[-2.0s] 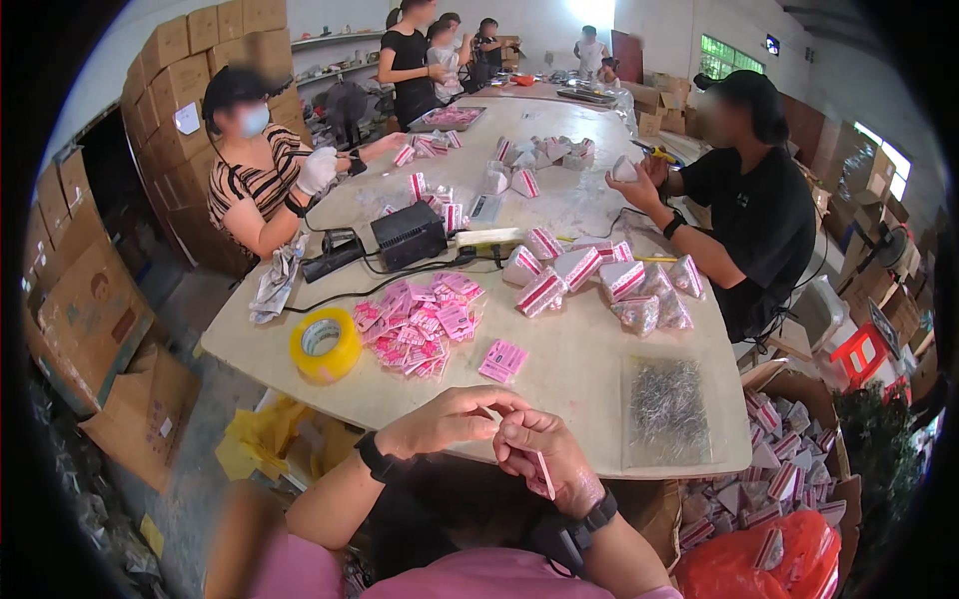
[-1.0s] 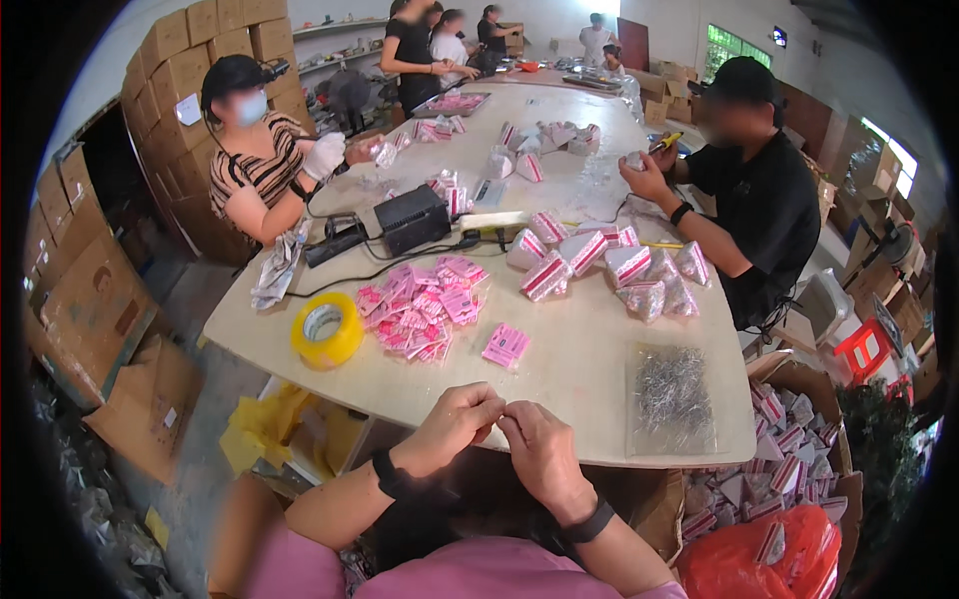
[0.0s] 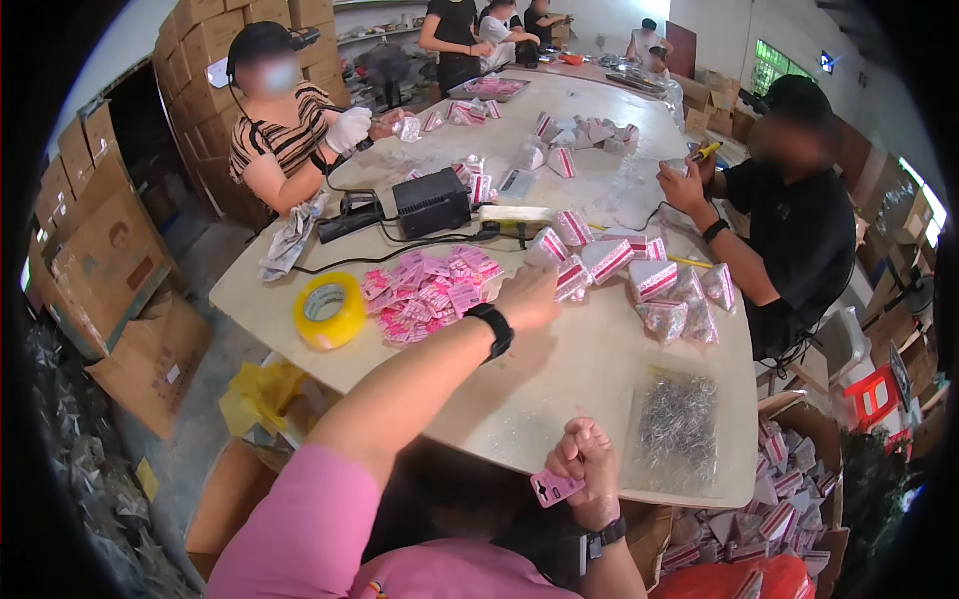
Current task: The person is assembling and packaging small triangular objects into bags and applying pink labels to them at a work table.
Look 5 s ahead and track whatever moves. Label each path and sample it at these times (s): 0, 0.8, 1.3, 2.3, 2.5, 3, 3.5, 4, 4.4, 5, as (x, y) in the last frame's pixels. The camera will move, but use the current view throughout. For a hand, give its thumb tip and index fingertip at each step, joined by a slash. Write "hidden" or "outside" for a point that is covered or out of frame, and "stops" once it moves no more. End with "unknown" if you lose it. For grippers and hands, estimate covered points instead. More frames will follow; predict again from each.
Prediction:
pink paper hang tag: (556, 487) (553, 490) hidden hidden hidden (526, 498) (353, 395) hidden hidden hidden
cake slice ornament with sprinkles: (569, 279) (536, 348) (495, 402) (499, 407) (498, 406) (498, 414) (305, 389) hidden hidden hidden
left hand: (553, 303)/(546, 284) (535, 378)/(534, 340) (509, 437)/(488, 380) (515, 446)/(473, 377) (515, 444)/(471, 378) (513, 450)/(478, 388) (323, 411)/(307, 378) (223, 474)/(213, 464) (274, 418)/(267, 407) (576, 457)/(581, 455)
right hand: (585, 426)/(572, 429) (572, 434)/(556, 433) (542, 452)/(539, 441) (543, 448)/(541, 440) (542, 448)/(540, 440) (530, 444)/(544, 432) (682, 436)/(678, 432) (665, 434)/(668, 426) (700, 412)/(704, 398) (638, 414)/(641, 414)

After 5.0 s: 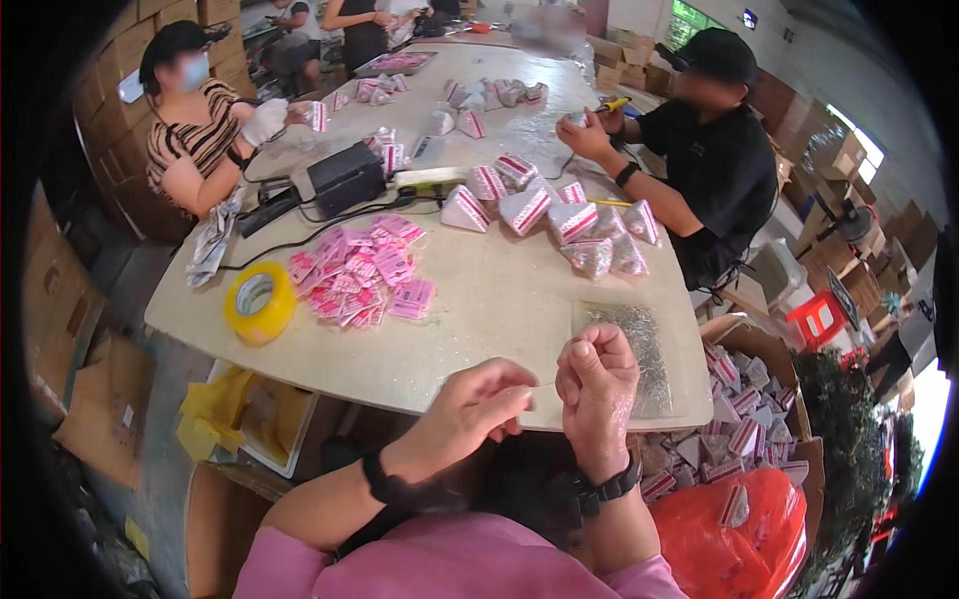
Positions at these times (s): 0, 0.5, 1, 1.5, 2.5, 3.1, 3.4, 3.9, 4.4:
pink paper hang tag: (411, 299) (411, 299) (411, 299) (426, 320) (457, 355) (454, 361) (469, 383) (465, 425) (464, 443)
pink paper hang tag: hidden hidden hidden hidden (411, 321) (363, 355) stops
left hand: (527, 393)/(531, 392) (508, 386)/(500, 390) (414, 315)/(409, 304) (423, 325)/(418, 306) (410, 301)/(411, 306) (451, 353)/(452, 362) (464, 373)/(462, 370) (469, 377)/(462, 376) (443, 378)/(440, 372)
right hand: (578, 340)/(582, 341) (523, 369)/(523, 372) (511, 373)/(510, 380) (506, 378)/(504, 384) (483, 368)/(481, 371) (515, 362)/(518, 365) (501, 355)/(501, 357) (490, 369)/(483, 377) (475, 386)/(469, 399)

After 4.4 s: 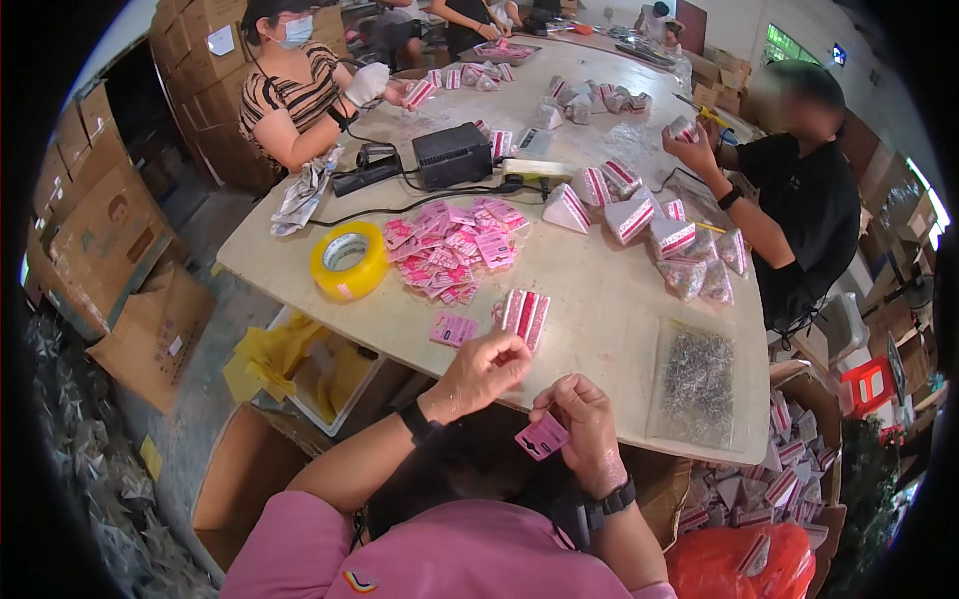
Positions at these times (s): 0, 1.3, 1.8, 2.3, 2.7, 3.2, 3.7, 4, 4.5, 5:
pink paper hang tag: (542, 436) hidden hidden hidden (570, 464) (565, 464) (571, 461) (581, 469) hidden hidden
cake slice ornament with sprinkles: (523, 319) (523, 319) (523, 319) (523, 317) (529, 336) (536, 399) (541, 413) (542, 402) (536, 398) (530, 393)
left hand: (531, 369)/(528, 362) (524, 432)/(511, 434) (513, 408)/(505, 408) (544, 344)/(511, 281) (511, 338)/(517, 308) (495, 366)/(539, 378) (514, 391)/(519, 365) (523, 400)/(507, 353) (535, 416)/(506, 356) (544, 429)/(510, 364)
right hand: (560, 382)/(551, 394) (524, 439)/(531, 433) (534, 444)/(536, 435) (541, 446)/(542, 436) (558, 434)/(553, 427) (575, 427)/(563, 427) (561, 432)/(555, 426) (555, 440)/(549, 427) (562, 438)/(553, 430) (560, 439)/(558, 427)

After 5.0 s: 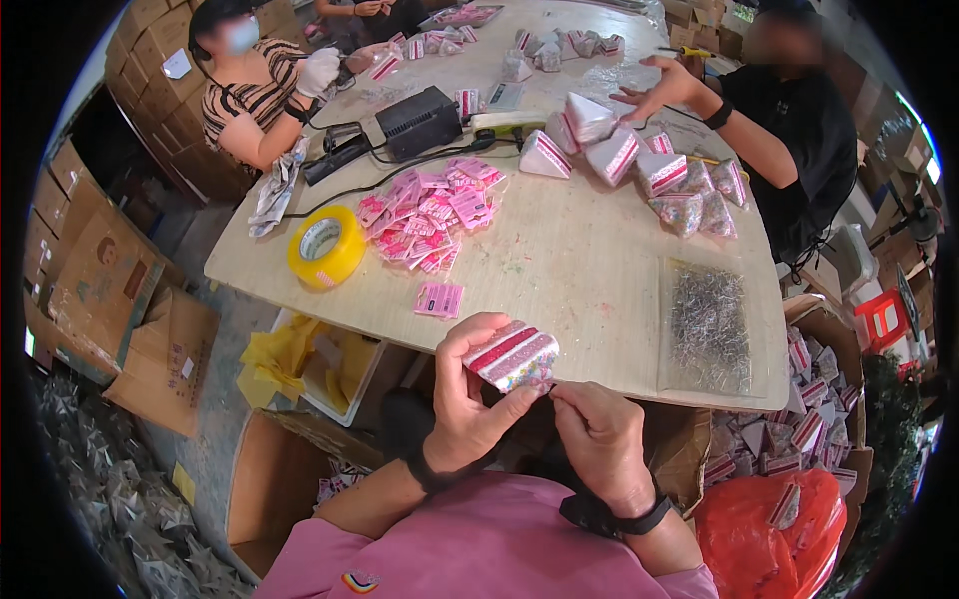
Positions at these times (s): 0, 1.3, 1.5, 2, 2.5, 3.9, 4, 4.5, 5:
pink paper hang tag: hidden hidden (542, 422) (412, 388) hidden hidden hidden hidden hidden
cake slice ornament with sprinkles: (514, 358) (518, 357) (517, 363) (355, 360) (321, 471) hidden hidden hidden hidden
pink paper hang tag: (439, 299) (439, 299) (439, 299) (439, 299) (439, 299) (486, 317) (498, 321) (526, 321) (530, 333)
left hand: (539, 395)/(491, 327) (539, 383)/(507, 338) (538, 390)/(503, 341) (344, 356)/(320, 321) (286, 429)/(271, 405) (487, 342)/(480, 305) (497, 346)/(489, 306) (526, 347)/(526, 307) (511, 347)/(546, 321)
right hand: (560, 404)/(556, 390) (554, 388)/(556, 381) (542, 383)/(553, 378) (563, 375)/(557, 374) (709, 347)/(708, 329) (729, 308)/(732, 316) (726, 311)/(726, 318) (681, 333)/(684, 339) (566, 343)/(569, 352)

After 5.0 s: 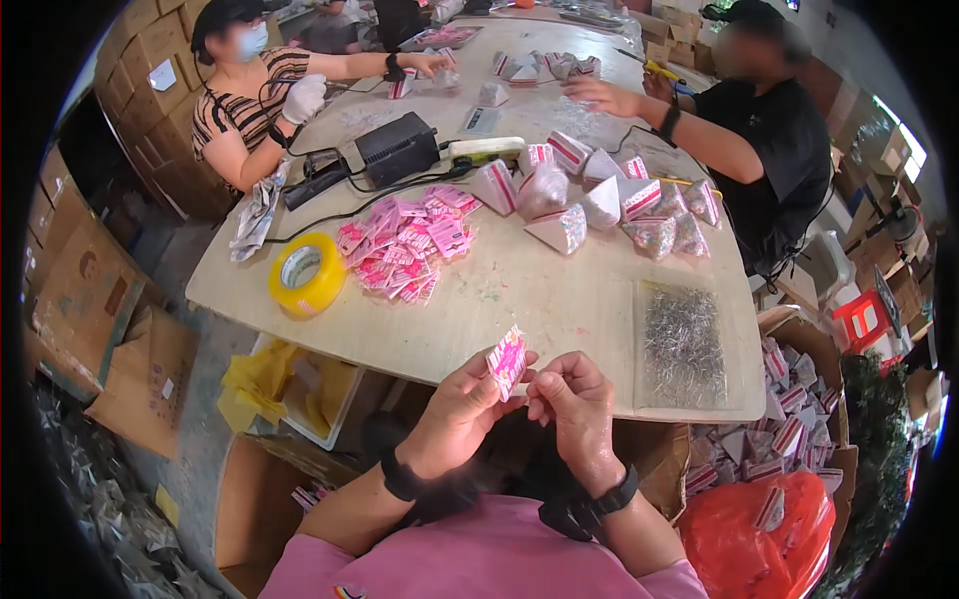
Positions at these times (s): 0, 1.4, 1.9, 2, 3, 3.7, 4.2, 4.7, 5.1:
pink paper hang tag: (508, 361) (536, 392) (529, 424) (550, 421) (502, 452) hidden hidden hidden hidden
cake slice ornament with sprinkles: (542, 192) (542, 192) (542, 192) (542, 192) (542, 192) (542, 192) (497, 258) (517, 331) (515, 332)
left hand: (491, 376)/(523, 349) (508, 395)/(496, 353) (493, 361)/(493, 358) (498, 366)/(500, 362) (503, 409)/(489, 405) (508, 341)/(497, 323) (500, 286)/(473, 232) (523, 370)/(495, 317) (530, 375)/(487, 314)
right hand: (543, 369)/(546, 377) (545, 345)/(546, 352) (529, 351)/(523, 360) (531, 354)/(527, 365) (509, 407)/(506, 387) (530, 399)/(531, 391) (553, 398)/(550, 389) (552, 383)/(549, 370) (552, 386)/(546, 375)

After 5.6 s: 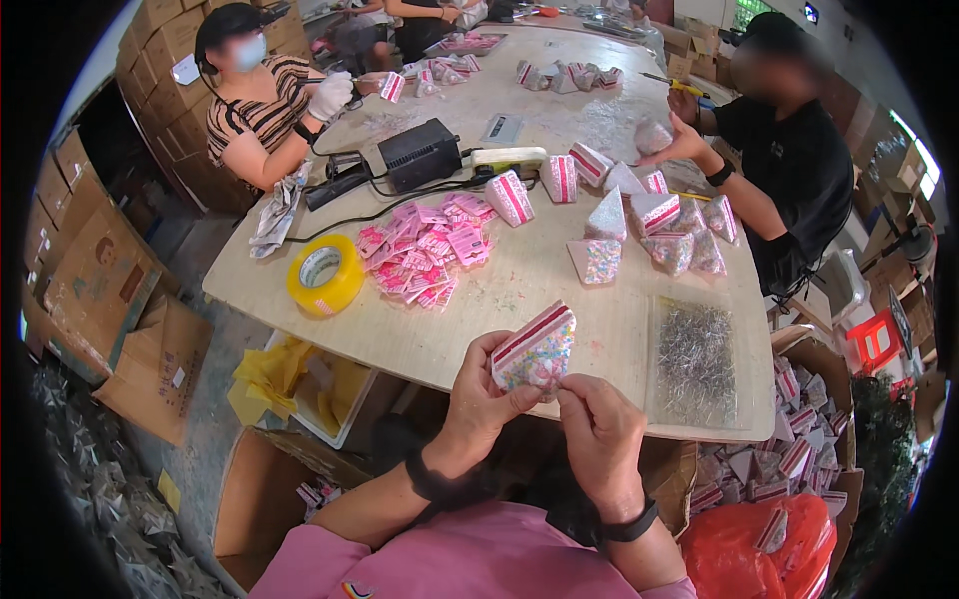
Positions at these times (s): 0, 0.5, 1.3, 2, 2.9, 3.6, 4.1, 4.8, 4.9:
cake slice ornament with sprinkles: (535, 352) (527, 350) (531, 345) (531, 348) (539, 354) (582, 357) (571, 360) (558, 360) (557, 360)
left hand: (541, 387)/(514, 336) (529, 379)/(517, 336) (541, 380)/(506, 336) (546, 388)/(505, 337) (515, 372)/(527, 344) (573, 391)/(545, 334) (568, 398)/(531, 331) (568, 394)/(521, 335) (568, 393)/(521, 337)
right hand: (563, 398)/(565, 383) (574, 397)/(570, 395) (565, 394)/(561, 387) (565, 397)/(564, 385) (559, 408)/(554, 400) (589, 403)/(595, 391) (583, 405)/(590, 391) stops

